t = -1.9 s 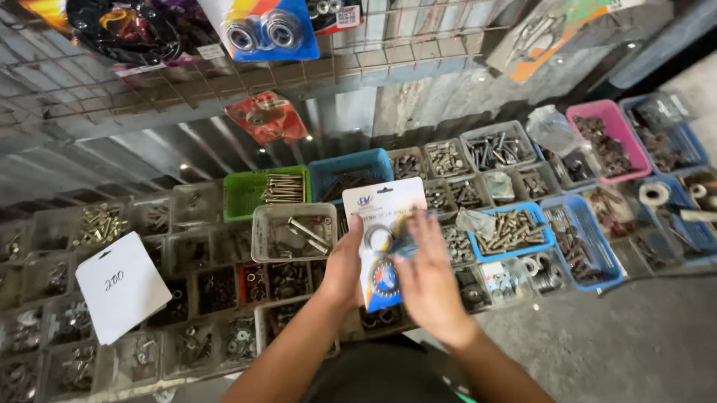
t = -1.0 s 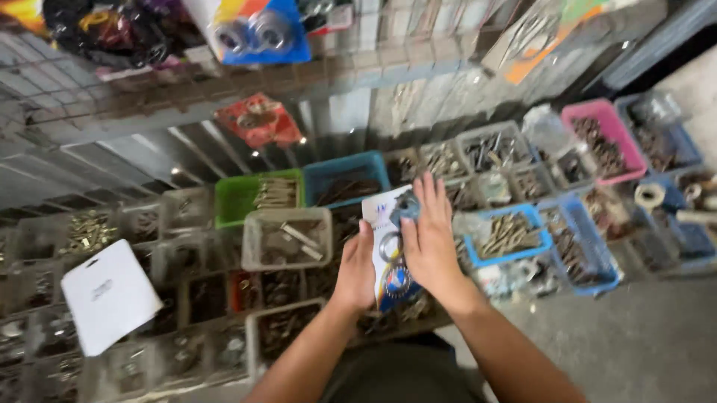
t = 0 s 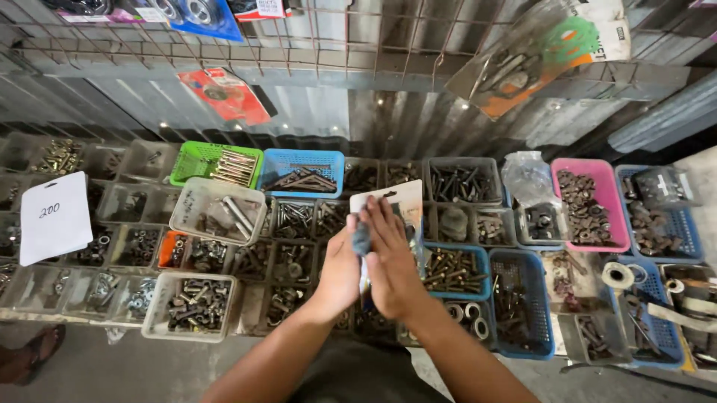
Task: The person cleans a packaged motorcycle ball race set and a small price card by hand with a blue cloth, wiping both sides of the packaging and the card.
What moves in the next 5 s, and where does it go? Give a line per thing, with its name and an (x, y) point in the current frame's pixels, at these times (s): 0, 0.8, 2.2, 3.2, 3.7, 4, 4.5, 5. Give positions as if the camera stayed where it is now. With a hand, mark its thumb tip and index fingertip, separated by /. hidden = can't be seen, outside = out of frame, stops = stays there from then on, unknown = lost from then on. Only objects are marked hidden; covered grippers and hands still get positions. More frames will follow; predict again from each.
ball race blister pack: (392, 241) (354, 227) (311, 307) (319, 212) (299, 218) (306, 219) (326, 224) (314, 223)
blue cloth: (361, 238) (362, 265) hidden (367, 264) (303, 263) (350, 252) (351, 266) (334, 267)
left hand: (350, 220)/(378, 238) (308, 192)/(342, 203) (290, 252)/(311, 282) (303, 223)/(313, 221) (284, 235)/(305, 236) (289, 234)/(308, 236) (307, 234)/(321, 246) (296, 226)/(309, 226)
right hand: (365, 251)/(356, 206) (363, 283)/(364, 252) (286, 303)/(289, 278) (377, 264)/(367, 249) (306, 268)/(309, 255) (354, 250)/(350, 239) (354, 263)/(352, 254) (328, 278)/(328, 269)

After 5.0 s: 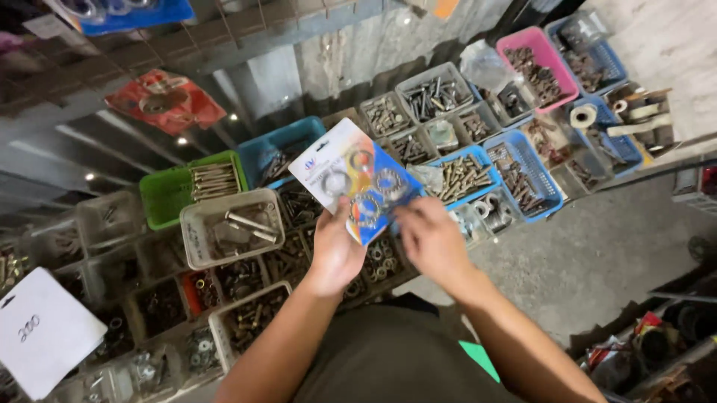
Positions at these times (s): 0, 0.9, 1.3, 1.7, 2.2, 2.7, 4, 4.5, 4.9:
ball race blister pack: (356, 181) (337, 189) (367, 223) (382, 222) (377, 217) (341, 213) (353, 210) (339, 239) (291, 229)
blue cloth: (401, 209) (405, 201) (390, 163) (308, 220) (314, 214) (339, 163) (346, 170) (359, 178) (271, 250)
left hand: (342, 193)/(350, 188) (334, 217)/(343, 209) (353, 249)/(365, 240) (358, 249)/(368, 246) (340, 230)/(369, 238) (308, 222)/(330, 209) (322, 220)/(347, 209) (311, 253)/(336, 254) (257, 252)/(282, 242)
right hand: (401, 222)/(395, 215) (409, 202)/(405, 194) (383, 164)/(382, 155) (319, 218)/(310, 210) (330, 225)/(322, 211) (355, 175)/(347, 159) (356, 182)/(352, 158) (362, 191)/(367, 156) (274, 287)/(266, 249)

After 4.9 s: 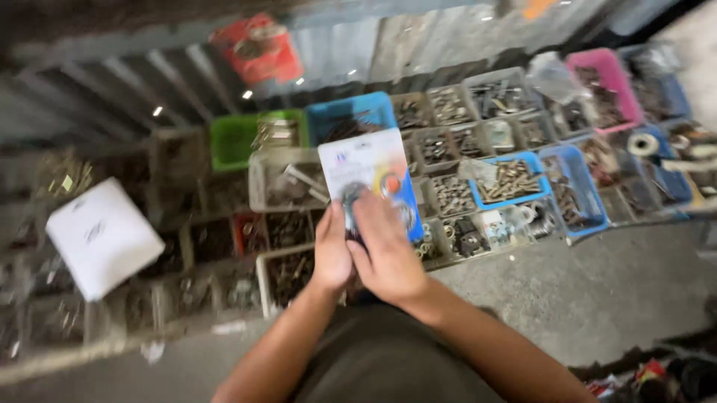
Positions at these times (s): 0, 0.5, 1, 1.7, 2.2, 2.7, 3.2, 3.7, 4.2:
ball race blister pack: (371, 190) (335, 209) (314, 222) (138, 282) (91, 280) (63, 246) outside outside (30, 232)
blue cloth: (354, 204) (390, 229) (341, 248) (70, 330) (28, 256) outside outside outside outside
left hand: (337, 204)/(357, 202) (309, 221)/(316, 210) (282, 232)/(292, 222) (96, 298)/(129, 280) (75, 286)/(99, 293) (39, 259)/(70, 271) outside/(2, 292) outside (13, 239)/(34, 257)
right hand: (347, 240)/(351, 202) (400, 219)/(383, 191) (351, 239)/(350, 210) (157, 339)/(145, 279) (97, 261)/(107, 219) (83, 242)/(47, 224) (39, 233)/outside (50, 237)/(7, 206) (82, 214)/(37, 192)

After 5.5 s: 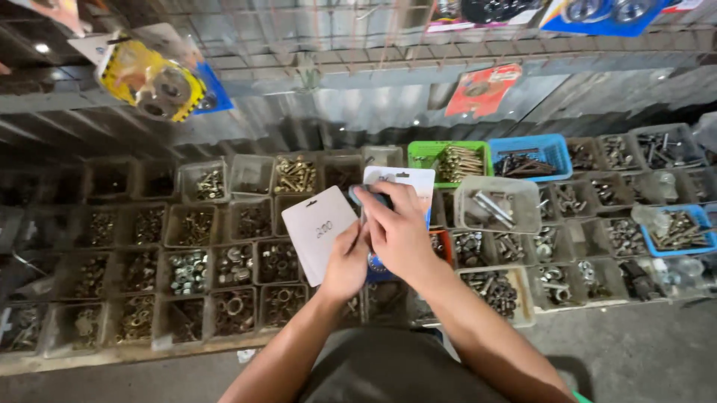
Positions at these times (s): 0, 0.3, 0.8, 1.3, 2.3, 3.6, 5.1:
ball race blister pack: (397, 224) (412, 211) (427, 207) (381, 191) (388, 83) (364, 62) (361, 77)
blue cloth: (370, 198) (422, 177) (458, 193) (414, 286) (419, 299) (419, 299) (387, 294)
ball race blister pack with white back marked 200: (320, 232) (320, 232) (320, 232) (320, 232) (320, 232) (320, 232) (325, 264)
left hand: (370, 221)/(380, 240) (389, 212)/(401, 219) (393, 211)/(411, 203) (349, 206)/(362, 190) (358, 41)/(348, 14) (322, 45)/(322, 33) (316, 250)/(323, 256)
right hand: (367, 206)/(354, 192) (417, 184)/(410, 169) (457, 195)/(446, 180) (418, 288)/(404, 278) (415, 47)/(424, 26) (382, 46)/(391, 45) (322, 329)/(321, 304)

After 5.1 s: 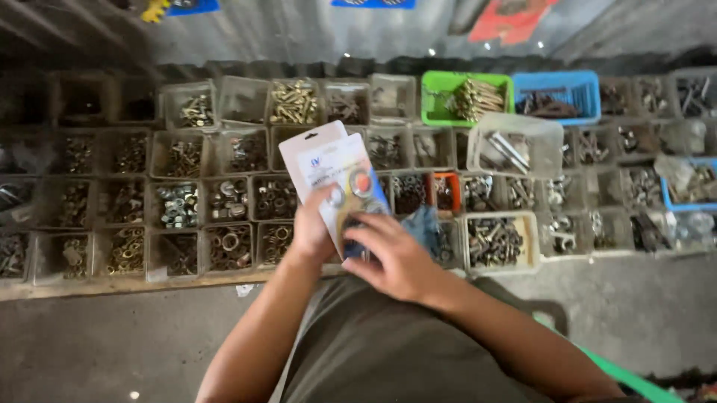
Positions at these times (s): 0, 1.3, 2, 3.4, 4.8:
blue cloth: (420, 228) (431, 137) (487, 155) (462, 164) (427, 204)
ball race blister pack with white back marked 200: (346, 193) (470, 182) (514, 172) (456, 175) (431, 159)
left hand: (339, 176)/(345, 184) (427, 144)/(447, 132) (446, 142)/(449, 144) (401, 144)/(439, 156) (387, 153)/(418, 145)
right hand: (345, 259)/(345, 232) (436, 173)/(436, 136) (488, 197)/(495, 177) (471, 189)/(457, 164) (434, 234)/(414, 202)

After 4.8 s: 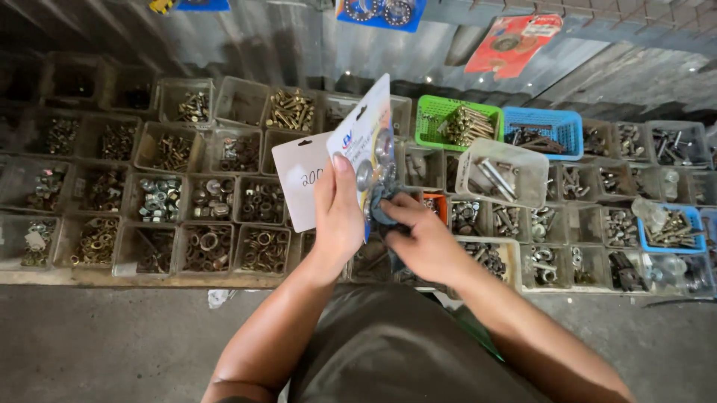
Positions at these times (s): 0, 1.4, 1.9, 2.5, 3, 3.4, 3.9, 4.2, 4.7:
blue cloth: (387, 209) (414, 210) (394, 164) (458, 185) (460, 154) (474, 155) (441, 152) (412, 149) (413, 166)
ball race blister pack with white back marked 200: (367, 157) (344, 153) (351, 156) (386, 158) (398, 163) (409, 163) (424, 182) (442, 193) (422, 211)
left hand: (338, 150)/(373, 147) (284, 148)/(330, 130) (301, 137)/(335, 125) (323, 145)/(341, 138) (418, 190)/(332, 128) (404, 186)/(397, 169) (405, 175)/(423, 165) (405, 194)/(419, 186) (385, 212)/(401, 209)
right hand: (389, 239)/(373, 205) (423, 209)/(393, 179) (388, 208)/(371, 183) (455, 149)/(449, 149) (444, 167)/(444, 171) (469, 166)/(463, 169) (420, 190)/(428, 157) (405, 197)/(401, 161) (386, 214)/(379, 182)

